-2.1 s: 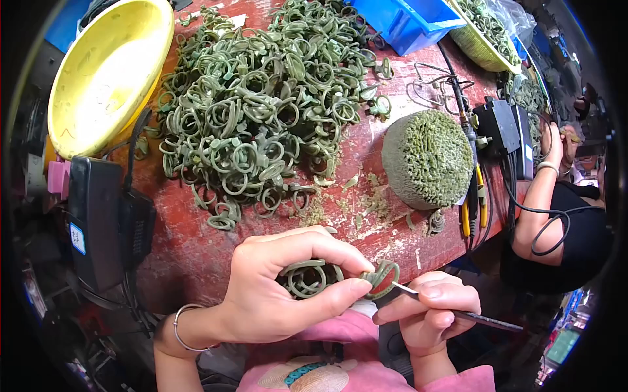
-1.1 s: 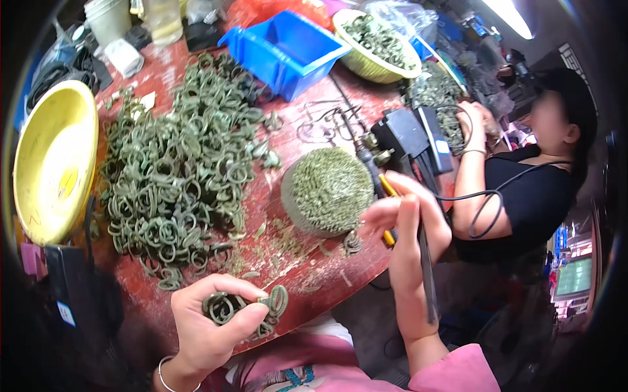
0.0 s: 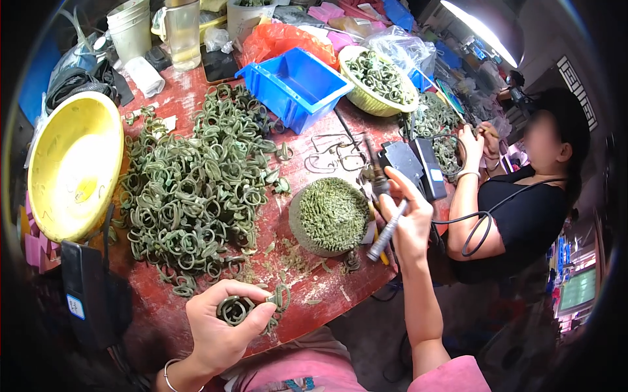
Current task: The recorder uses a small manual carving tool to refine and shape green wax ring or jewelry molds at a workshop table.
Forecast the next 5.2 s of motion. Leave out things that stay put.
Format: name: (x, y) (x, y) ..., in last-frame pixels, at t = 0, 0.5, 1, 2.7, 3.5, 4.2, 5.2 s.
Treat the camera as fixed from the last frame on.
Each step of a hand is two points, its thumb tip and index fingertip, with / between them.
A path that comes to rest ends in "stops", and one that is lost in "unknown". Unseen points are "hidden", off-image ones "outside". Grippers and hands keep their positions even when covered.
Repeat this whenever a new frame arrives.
slim metal carving tool: (389, 229) (391, 285) (387, 289) (358, 329) (380, 301) (352, 330) (353, 332)
black soldering iron: (380, 184) (374, 254) (371, 256) (338, 311) (365, 266) (331, 316) (332, 316)
right hand: (382, 196)/(392, 169) (365, 273)/(387, 266) (362, 274)/(383, 270) (323, 336)/(343, 315) (353, 284)/(371, 284) (315, 338)/(334, 321) unknown

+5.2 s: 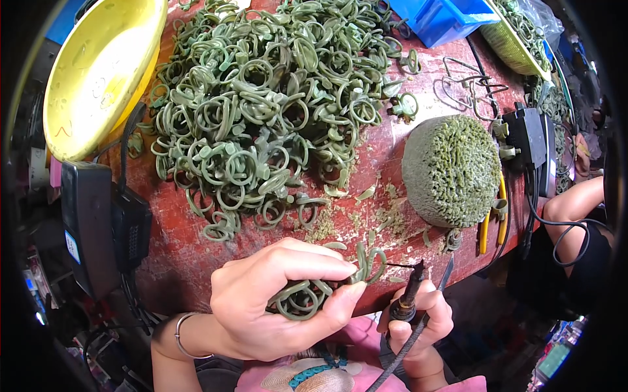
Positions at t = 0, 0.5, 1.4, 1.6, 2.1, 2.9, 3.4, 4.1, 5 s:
bunch of green wax rings: (314, 293) (314, 293) (314, 293) (314, 293) (311, 292) (285, 266) (278, 262) (283, 256) (284, 260)
slim metal carving tool: (418, 329) (418, 330) (419, 330) (419, 330) (420, 330) (405, 297) (398, 300) stops
black soldering iron: (405, 305) (405, 305) (407, 305) (407, 305) (407, 306) (370, 287) (364, 288) stops

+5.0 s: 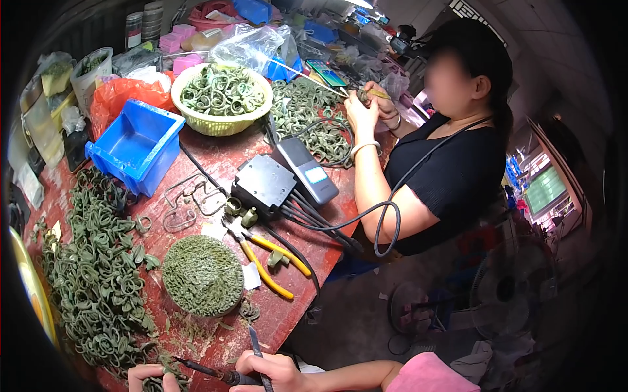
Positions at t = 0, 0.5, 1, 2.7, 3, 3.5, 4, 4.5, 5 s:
bunch of green wax rings: (159, 381) (158, 385) hidden (174, 388) (172, 388) (171, 386) (171, 386) (169, 387) hidden
slim metal carving tool: (262, 367) (263, 368) (263, 368) (290, 380) (289, 380) stops
black soldering iron: (228, 376) (230, 378) (231, 378) (268, 368) (268, 370) (264, 374) stops
right hand: (234, 391)/(249, 377) outside/(249, 377) outside/(249, 379) (262, 389)/(267, 368) outside/(266, 369) stops

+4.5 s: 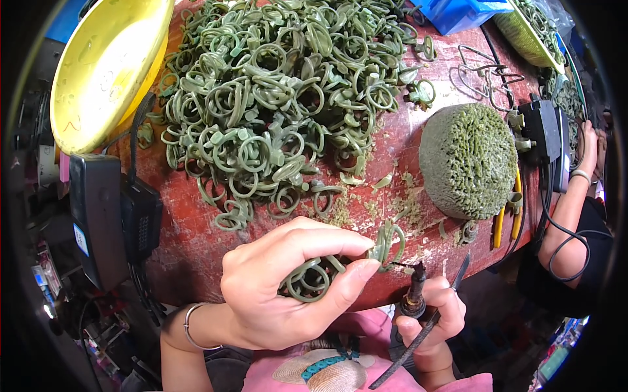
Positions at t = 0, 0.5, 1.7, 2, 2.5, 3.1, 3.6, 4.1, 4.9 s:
bunch of green wax rings: (320, 273) hidden (319, 275) (320, 275) (317, 273) (332, 267) stops
black soldering iron: (413, 302) (414, 302) (416, 303) (416, 303) (421, 304) (423, 305) (406, 309) (395, 307) (394, 305)
right hand: (381, 317)/(416, 299) (382, 318)/(414, 298) (383, 321)/(416, 297) (383, 320)/(415, 297) (387, 324)/(417, 299) (391, 326)/(415, 300) (370, 325)/(403, 297) (363, 324)/(398, 299) (362, 323)/(397, 296)

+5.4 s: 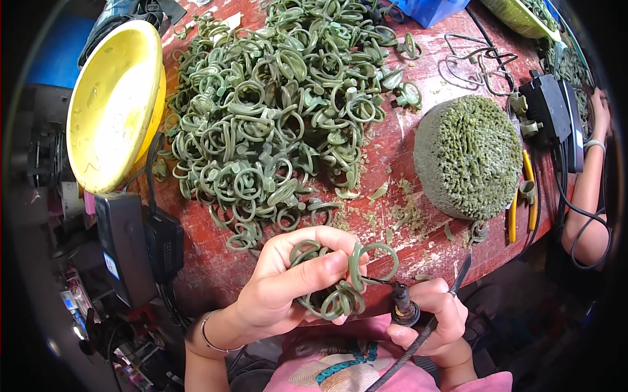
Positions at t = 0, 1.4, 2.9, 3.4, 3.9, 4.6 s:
left hand: (337, 255)/(348, 251) (333, 259)/(349, 256) (340, 266)/(359, 257) stops

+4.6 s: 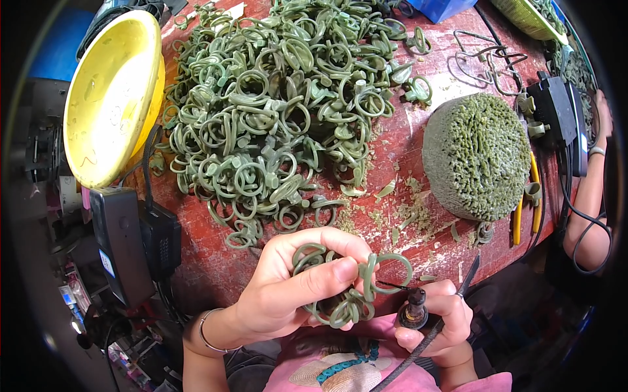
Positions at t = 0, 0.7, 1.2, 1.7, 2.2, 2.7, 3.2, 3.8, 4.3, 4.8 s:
bunch of green wax rings: (335, 281) (331, 277) (321, 266) (322, 269) (308, 267) (310, 266) (303, 249) (305, 251) (272, 236) (100, 69)
slim metal carving tool: (436, 328) (436, 328) (444, 324) (443, 326) (454, 329) (511, 179) hidden hidden hidden hidden
black soldering iron: (414, 314) (418, 309) (431, 299) (433, 297) (444, 296) (527, 109) (529, 127) stops
right hand: (378, 333)/(412, 303) (382, 328)/(413, 302) (396, 318)/(426, 296) (400, 316)/(427, 293) (420, 313)/(443, 291) (522, 126)/(534, 123) unknown

